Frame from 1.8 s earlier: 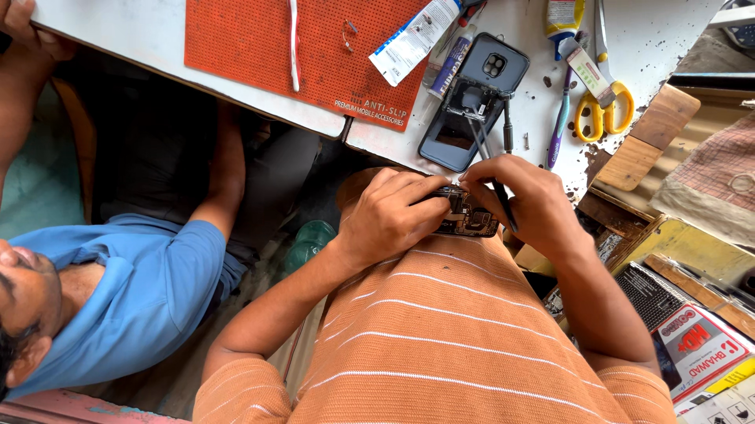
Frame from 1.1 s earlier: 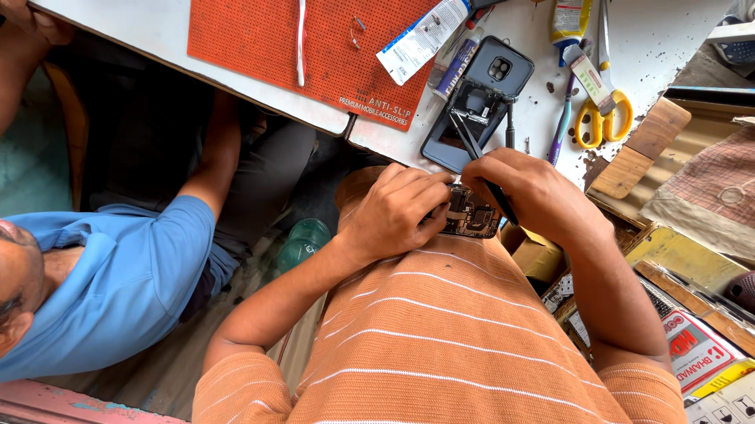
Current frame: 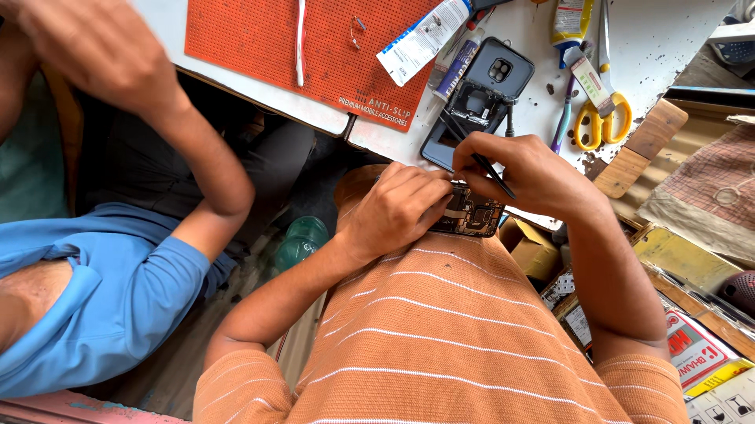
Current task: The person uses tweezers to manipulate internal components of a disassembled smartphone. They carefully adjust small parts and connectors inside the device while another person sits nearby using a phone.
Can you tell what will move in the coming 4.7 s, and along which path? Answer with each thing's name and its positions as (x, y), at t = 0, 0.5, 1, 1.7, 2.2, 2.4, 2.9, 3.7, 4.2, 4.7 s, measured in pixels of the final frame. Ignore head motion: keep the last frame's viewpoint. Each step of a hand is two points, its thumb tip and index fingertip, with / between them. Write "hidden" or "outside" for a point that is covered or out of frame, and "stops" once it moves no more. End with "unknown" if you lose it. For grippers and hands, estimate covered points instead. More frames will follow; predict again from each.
black tweezers: (479, 157) (488, 152) (488, 156) (493, 158) (497, 153) (496, 156) (504, 157) (511, 156) (502, 155) (503, 157)
left hand: (445, 204)/(445, 188) (442, 203)/(444, 185) (446, 199)/(448, 178) (453, 195)/(446, 176) (450, 190)/(448, 176) (442, 189)/(446, 174) (446, 188)/(446, 178) (443, 183)/(445, 171) stops
right hand: (467, 179)/(462, 164) (469, 178)/(468, 163) (465, 179)/(468, 165) (467, 176)/(471, 166) (469, 176)/(476, 160) (466, 180)/(472, 164) (475, 181)/(480, 165) stops

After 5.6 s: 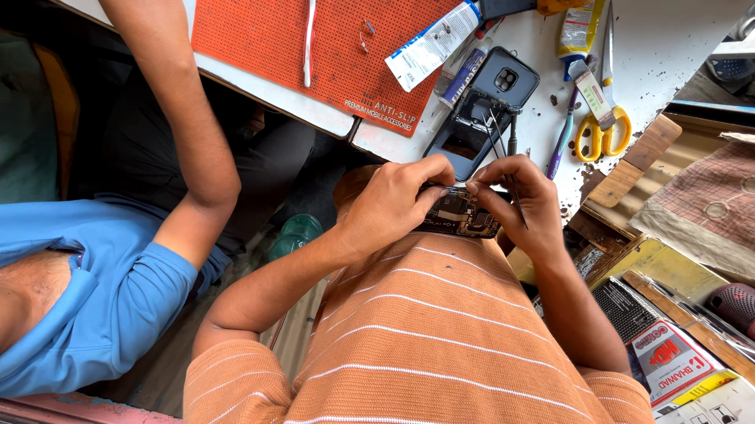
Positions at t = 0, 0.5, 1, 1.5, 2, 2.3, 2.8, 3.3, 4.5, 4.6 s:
disassembled smartphone with exposed internals: (449, 212) (454, 212) (455, 208) (444, 208) (469, 214) (475, 214) (521, 212) (525, 219) (529, 224) (528, 229)
black tweezers: (503, 163) (508, 169) (528, 169) (525, 182) (566, 198) (568, 202) (668, 195) (669, 212) (666, 220) (662, 221)
left hand: (446, 189)/(447, 179) (462, 207)/(462, 178) (457, 195)/(460, 177) (447, 194)/(465, 165) (468, 204)/(488, 165) (472, 208)/(490, 169) (503, 222)/(519, 176) (506, 228)/(516, 190) (515, 246)/(515, 208) (514, 256)/(518, 218)
right hand: (474, 191)/(484, 176) (478, 189)/(482, 176) (479, 199)/(492, 181) (475, 199)/(484, 189) (500, 208)/(504, 199) (501, 213)/(509, 205) (556, 208)/(606, 190) (552, 212)/(601, 204) (558, 226)/(607, 214) (558, 229)/(608, 216)

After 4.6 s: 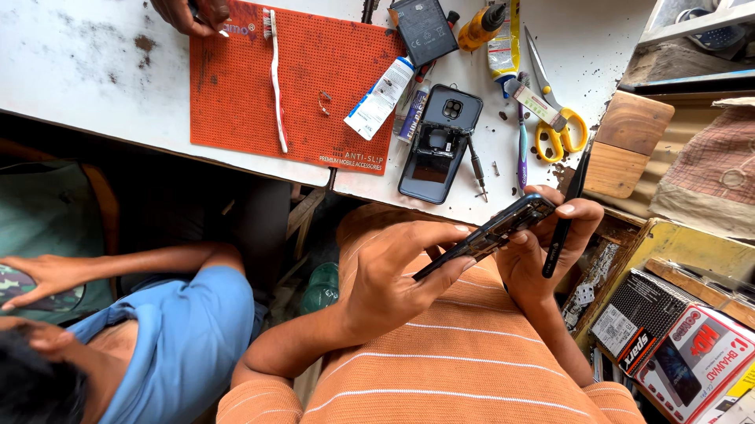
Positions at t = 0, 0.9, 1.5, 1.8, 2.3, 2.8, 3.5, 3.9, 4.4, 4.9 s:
disassembled smartphone with exposed internals: (485, 238) (428, 227) (354, 250) (371, 257) (392, 252) (396, 240) (428, 224) (430, 225) stops
black tweezers: (566, 210) (492, 194) (517, 166) (515, 146) (517, 137) stops
tiny metal phone part: (495, 168) (495, 168) (495, 168) (495, 168) (493, 164) (517, 176) (499, 216) (488, 223) hidden hidden
left hand: (469, 265)/(460, 230) (410, 212)/(423, 197) (341, 231)/(358, 219) (362, 239)/(378, 227) (384, 237)/(400, 221) (387, 224)/(403, 210) (420, 209)/(432, 189) (419, 214)/(432, 190) (423, 207)/(449, 191) (416, 202)/(442, 194)
right hand: (520, 232)/(563, 211) (457, 224)/(488, 203) (522, 182)/(509, 170) (523, 166)/(504, 154) (496, 171)/(504, 167) (517, 183)/(526, 180) (516, 213)/(513, 204) (496, 218)/(497, 210) (461, 209)/(464, 197) (450, 207)/(446, 196)

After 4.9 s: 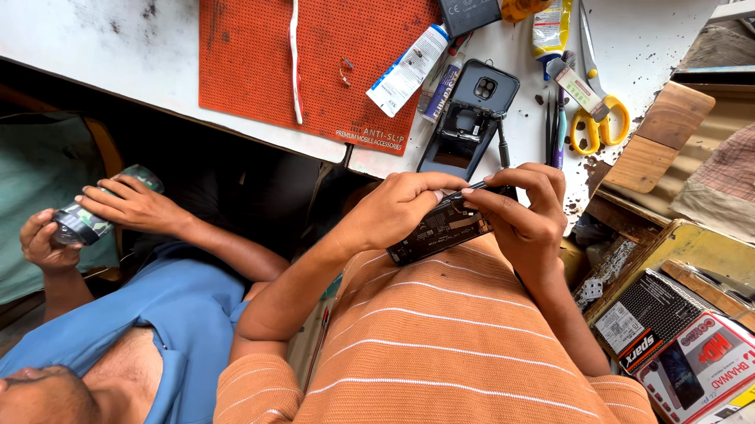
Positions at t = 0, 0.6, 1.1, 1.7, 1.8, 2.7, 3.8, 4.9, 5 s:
disassembled smartphone with exposed internals: (449, 224) (450, 225) (450, 227) (462, 225) (463, 226) (471, 231) stops
left hand: (435, 194)/(462, 186) (444, 198)/(464, 189) (450, 198)/(467, 190) (452, 214)/(472, 197) (455, 216)/(475, 198) (462, 221)/(479, 207) (470, 221)/(488, 205) (476, 214)/(493, 199) (479, 211)/(494, 200)
right hand: (469, 201)/(468, 191) (469, 199)/(465, 189) (472, 202)/(463, 189) (476, 213)/(487, 193) (477, 213)/(489, 195) (490, 218)/(494, 202) (490, 215)/(496, 203) (495, 206)/(503, 196) (495, 203)/(502, 194)

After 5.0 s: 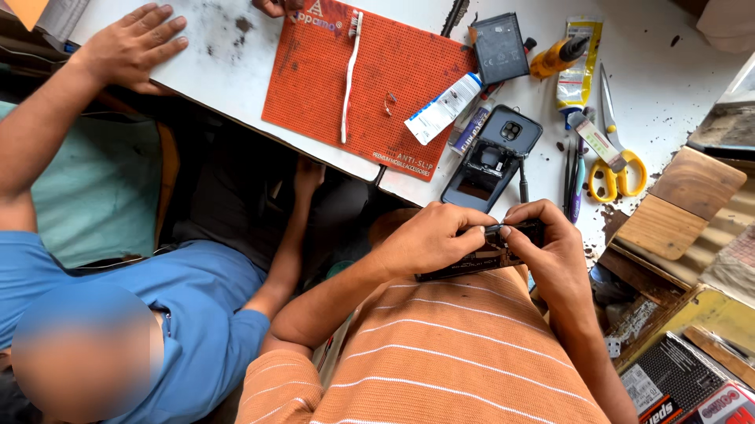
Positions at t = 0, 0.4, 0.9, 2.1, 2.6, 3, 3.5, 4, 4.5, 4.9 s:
disassembled smartphone with exposed internals: (481, 250) (481, 253) (481, 253) (487, 223) (492, 225) (494, 227) stops
left hand: (485, 231)/(501, 225) (479, 231)/(494, 225) (485, 230)/(492, 226) (461, 214)/(476, 178) (463, 223)/(479, 176) (468, 226)/(483, 181) (466, 229)/(482, 187) (470, 225)/(486, 188) stops
right hand: (502, 229)/(510, 222) (500, 235)/(507, 226) (512, 230)/(512, 216) (517, 222)/(538, 176) (518, 226)/(526, 205) (495, 220)/(505, 213) stops

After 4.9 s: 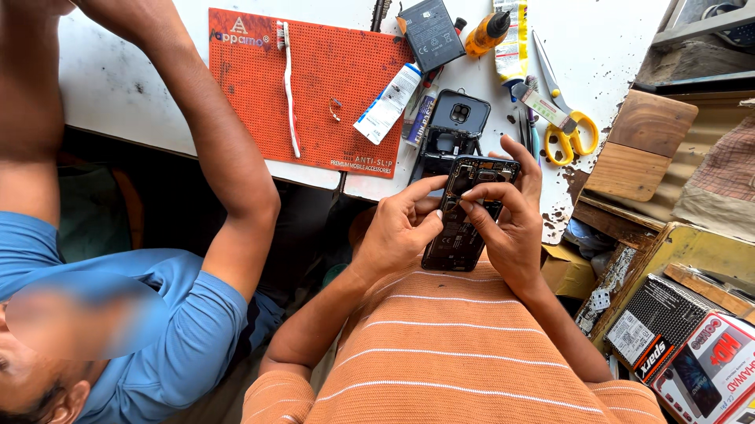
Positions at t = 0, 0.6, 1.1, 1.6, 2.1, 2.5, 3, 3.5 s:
disassembled smartphone with exposed internals: (466, 213) (466, 211) (362, 158) (304, 164) (295, 144) (299, 109) (335, 172) hidden
left hand: (439, 216)/(452, 177) (443, 204)/(453, 175) (335, 152)/(337, 124) (273, 159)/(275, 131) (264, 137)/(267, 112) (271, 97)/(272, 77) (326, 223)/(317, 202) (425, 311)/(434, 325)
right hand: (462, 206)/(467, 198) (476, 201)/(512, 155) (448, 186)/(457, 148) (339, 112)/(339, 99) (330, 105)/(338, 100) (433, 230)/(434, 228) (413, 333)/(416, 331) (418, 335)/(423, 331)

